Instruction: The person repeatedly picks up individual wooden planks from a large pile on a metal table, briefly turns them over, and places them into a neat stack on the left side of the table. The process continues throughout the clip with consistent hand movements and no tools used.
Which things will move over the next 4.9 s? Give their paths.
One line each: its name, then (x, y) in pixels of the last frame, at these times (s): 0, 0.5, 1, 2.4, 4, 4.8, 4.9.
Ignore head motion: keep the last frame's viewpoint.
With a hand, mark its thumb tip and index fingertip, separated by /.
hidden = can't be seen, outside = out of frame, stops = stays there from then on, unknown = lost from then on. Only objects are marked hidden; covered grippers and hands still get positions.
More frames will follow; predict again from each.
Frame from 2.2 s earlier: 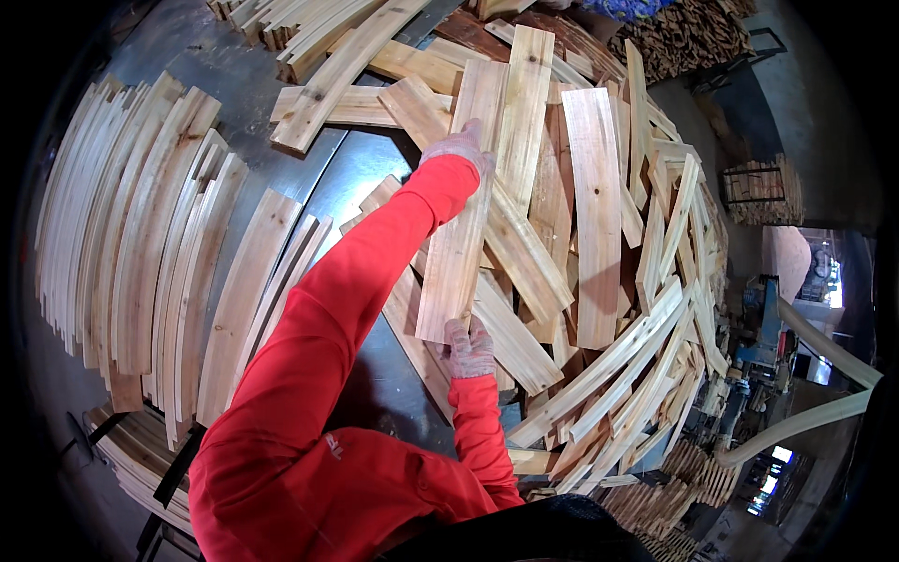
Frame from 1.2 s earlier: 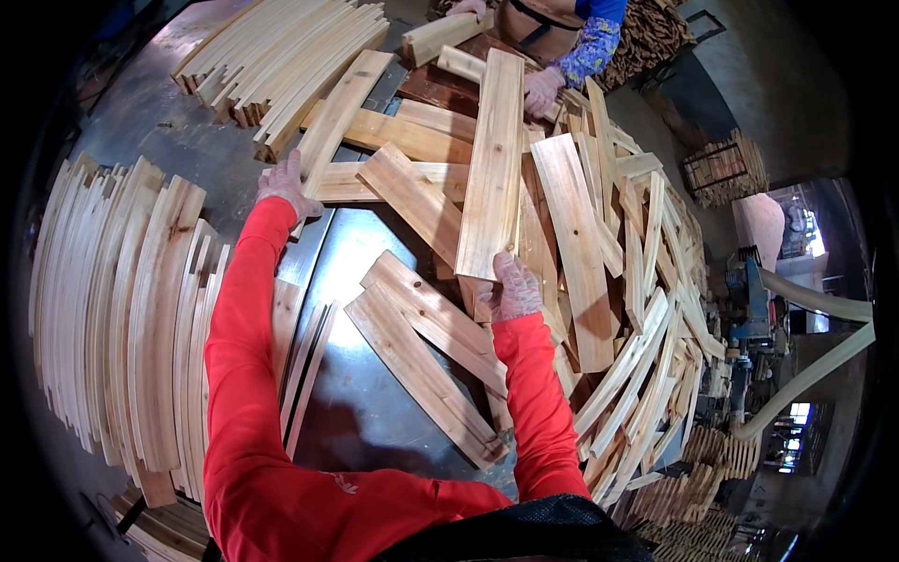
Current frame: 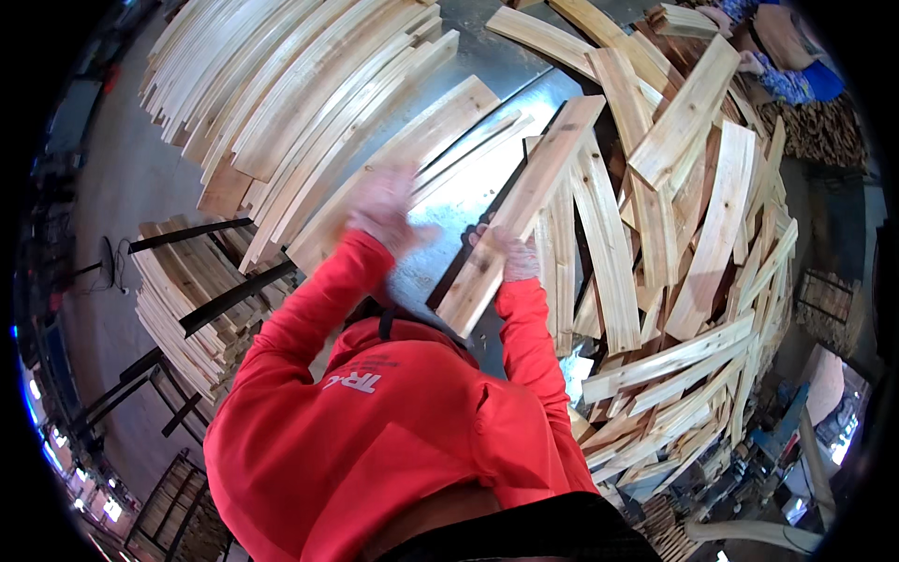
pale knotted wooden plank: (523, 208) (442, 205) (438, 184) hidden hidden hidden hidden
light wooden plank: (391, 166) (412, 152) (420, 167) hidden hidden hidden hidden
bundle of wooden planks: (452, 166) (448, 193) (428, 175) (460, 155) (466, 167) (469, 197) (449, 203)
pinkish knotted wooden plank: (556, 253) (556, 253) (556, 253) (470, 164) hidden hidden hidden
pale plank with dark knots: (605, 242) (605, 242) (605, 242) (485, 158) hidden hidden hidden
cream wooden plank: (685, 110) (685, 110) (685, 110) (685, 110) (595, 67) (494, 225) (468, 224)
pale streaked wooden plank: (559, 45) (559, 45) (559, 45) (559, 45) (574, 60) (482, 215) (461, 215)
left hand: (431, 230)/(419, 178) (417, 198)/(407, 185) (394, 218)/(376, 178) (432, 232)/(413, 173) (434, 249)/(424, 188) (443, 213)/(414, 160) (437, 170)/(417, 135)
right hand: (489, 223)/(495, 215) (396, 254)/(445, 224) (393, 254)/(434, 216) (588, 181)/(630, 164) (604, 103)/(624, 77) (464, 256)/(487, 244) (470, 217)/(495, 198)

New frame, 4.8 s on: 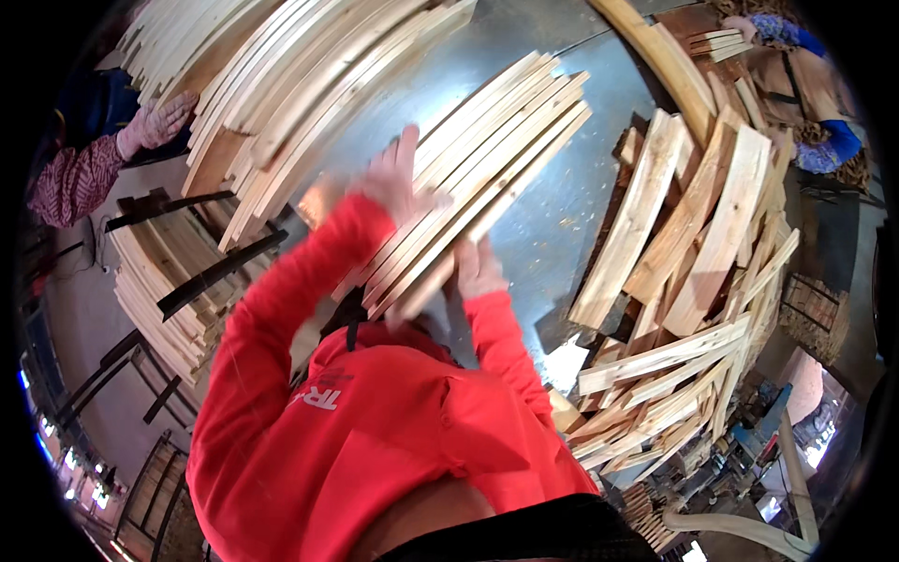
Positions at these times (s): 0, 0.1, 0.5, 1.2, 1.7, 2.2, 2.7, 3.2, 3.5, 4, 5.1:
bundle of wooden planks: (471, 176) (448, 180) (480, 176) (495, 166) (409, 135) (398, 160) (381, 125) stops
cream wooden plank: (499, 208) (473, 206) hidden hidden hidden hidden hidden hidden hidden hidden hidden
pale streaked wooden plank: (487, 197) (462, 196) hidden hidden hidden hidden hidden hidden hidden hidden hidden
pinkish rough-edged plank: hidden hidden hidden hidden hidden (400, 179) (347, 167) (568, 137) (565, 152) (588, 189) (577, 175)
left hand: (446, 192)/(417, 133) (442, 145)/(420, 106) (501, 139)/(520, 76) (480, 156)/(472, 122) (361, 169)/(357, 140) (254, 259)/(280, 255) (226, 289)/(215, 264) (430, 272)/(404, 207) (571, 210)/(510, 106) (613, 241)/(609, 153) (622, 83)/(601, 85)
right hand: (465, 239)/(488, 227) (474, 199)/(500, 179) (559, 167)/(555, 148) (492, 209)/(521, 191) (379, 184)/(441, 165) (491, 47)/(509, 27) (550, 35)/(542, 25) (522, 195)/(553, 164) (502, 251)/(538, 223) (479, 317)/(533, 278) (483, 328)/(505, 280)

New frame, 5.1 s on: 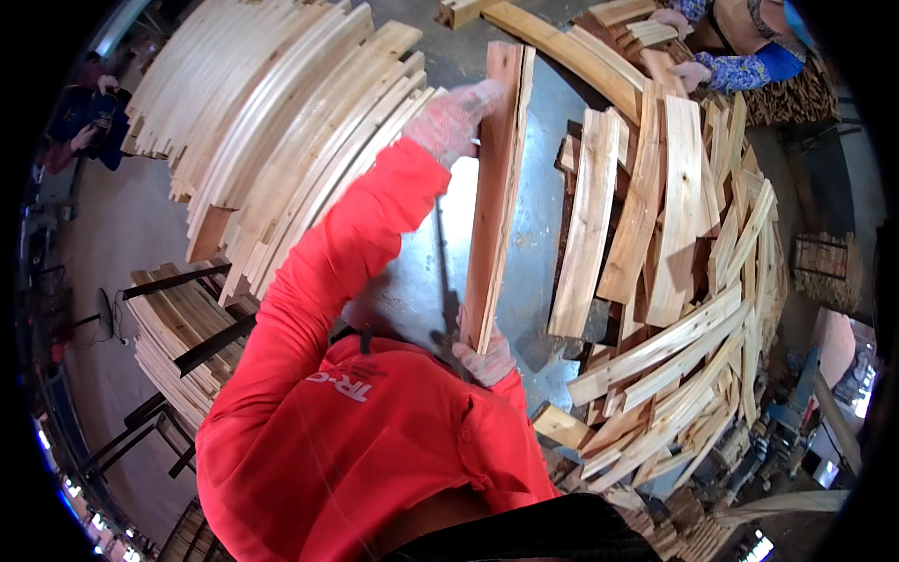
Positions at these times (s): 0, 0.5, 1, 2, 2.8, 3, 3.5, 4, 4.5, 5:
pinkish rough-edged plank: (499, 190) (486, 202) (499, 222) (577, 304) (546, 333) (544, 312) (507, 251) (490, 222) (374, 207) (370, 209)
left hand: (499, 95)/(496, 103) (522, 84)/(495, 76) (544, 96)/(516, 84) (640, 239)/(648, 179) (599, 241)/(595, 233) (540, 294)/(540, 284) (507, 292)/(491, 261) (486, 273)/(459, 238) (344, 293)/(336, 266) (271, 318)/(293, 319)
right hand: (455, 348)/(470, 302) (452, 345)/(463, 309) (470, 354)/(472, 336) (490, 404)/(513, 392) (482, 418)/(491, 397) (487, 390)/(481, 370) (492, 352)/(469, 334) (457, 327)/(471, 322) (351, 242)/(391, 220) (342, 239)/(396, 213)

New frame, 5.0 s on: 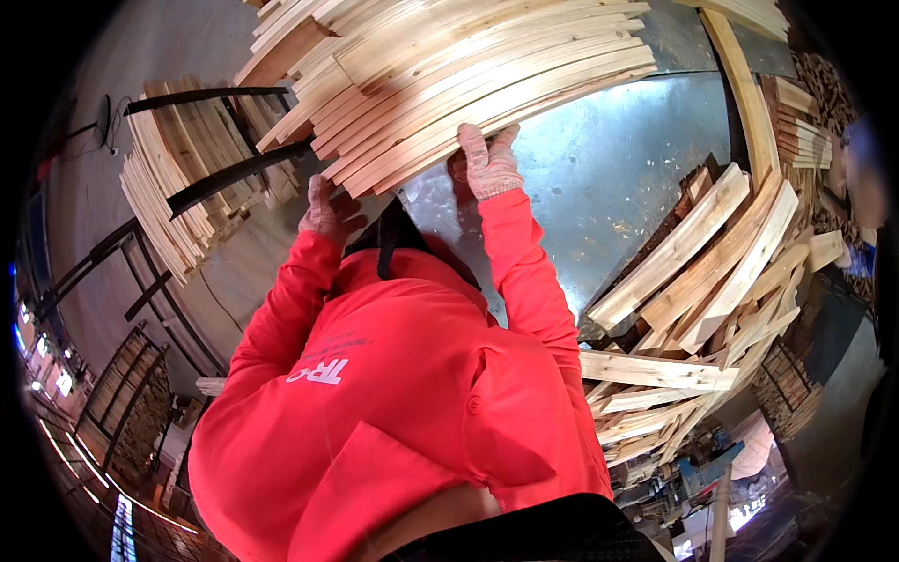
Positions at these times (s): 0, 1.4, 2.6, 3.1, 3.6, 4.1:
pinkish rough-edged plank: (508, 118) (618, 210) (574, 130) (562, 146) stops
light grained wooden plank: (674, 246) (674, 246) (674, 246) (679, 243) (576, 202) (570, 225)
whitish plank with a dark knot: (744, 270) (744, 270) (744, 270) (744, 270) (740, 247) (604, 211)
left hand: (315, 178)/(336, 183) (526, 223)/(530, 188) (542, 201)/(571, 151) (517, 235)/(562, 193) (547, 240)/(539, 227) (562, 236)/(542, 224)
right hand: (458, 131)/(516, 129) (583, 242)/(552, 210) (451, 153)/(481, 119) (632, 284)/(657, 292) (686, 291)/(719, 305) (570, 269)/(596, 263)

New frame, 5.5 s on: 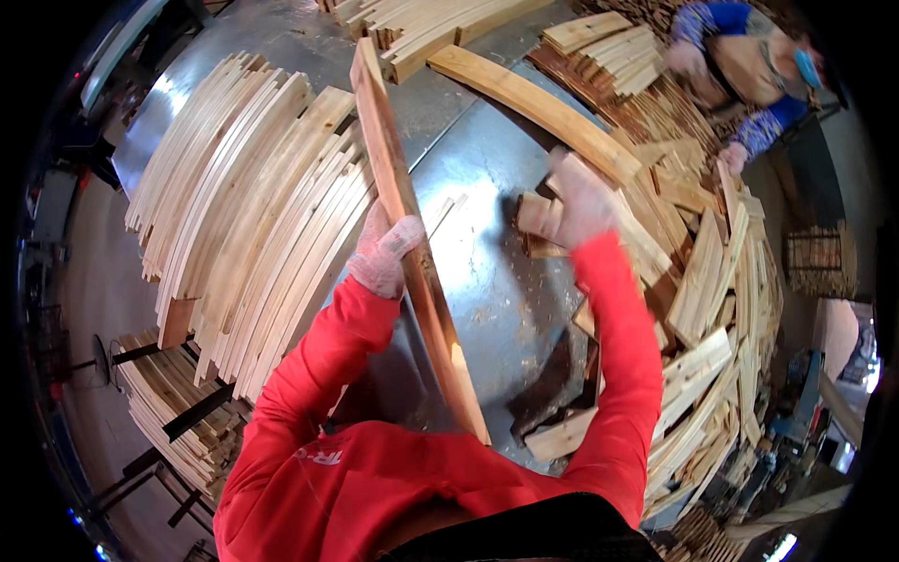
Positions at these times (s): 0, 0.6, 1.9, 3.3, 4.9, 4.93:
orange-brown wooden plank: (412, 246) (312, 250) outside hidden hidden hidden
yellowish wooden plank: (541, 107) (554, 176) hidden (435, 409) (138, 440) (142, 432)
left hand: (407, 223)/(402, 188) (320, 232)/(347, 203) (275, 548)/(239, 558) (350, 510)/(353, 508) (182, 463)/(177, 464) (182, 457)/(177, 457)
right hand: (529, 235)/(542, 190) (584, 270)/(620, 235) (350, 516)/(308, 502) (429, 444)/(433, 422) (455, 367)/(494, 360) (450, 372)/(489, 366)

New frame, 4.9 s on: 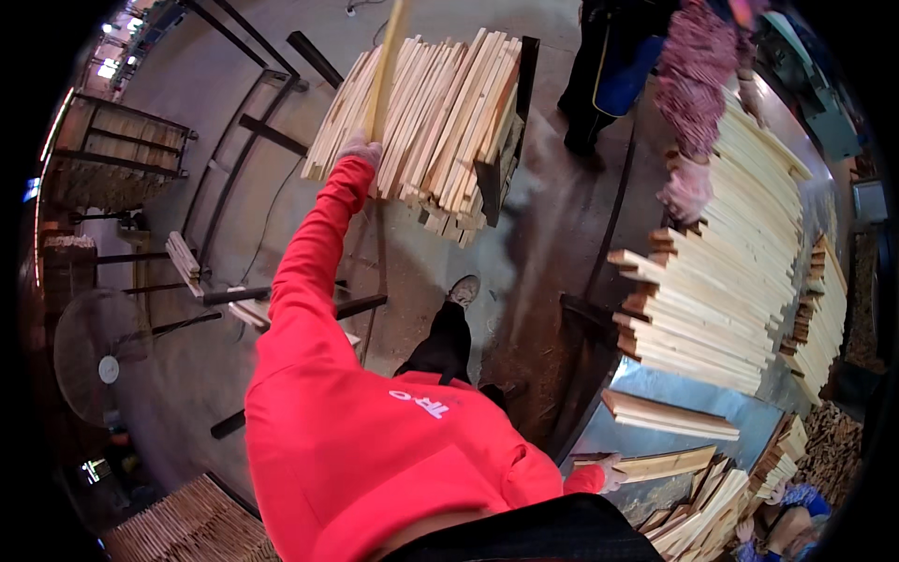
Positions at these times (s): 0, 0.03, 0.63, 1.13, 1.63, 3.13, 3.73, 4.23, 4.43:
light grained wooden plank: (667, 407) (667, 407) (667, 407) (686, 422) (678, 441) (686, 429) (659, 506) stops
whitish plank with a dark knot: (670, 421) (670, 421) (670, 421) (684, 438) (674, 454) (680, 435) (655, 507) stops
beige wooden plank: (653, 465) (650, 466) (642, 469) (667, 469) (667, 469) (674, 445) (648, 512) stops
pale plank with several knots: hidden hidden outside outside outside (667, 446) (639, 517) stops
left hand: (373, 148)/(363, 137) (379, 145)/(369, 134) (455, 158)/(461, 143) (626, 419)/(644, 390) (608, 442)/(637, 404) (601, 401)/(646, 373) outside/(553, 561) outside outside
right hand: (620, 455)/(628, 476) (617, 454)/(625, 476) (591, 461)/(597, 468) (613, 443)/(617, 434) (609, 527)/(600, 555) (583, 542)/(589, 543) outside outside outside

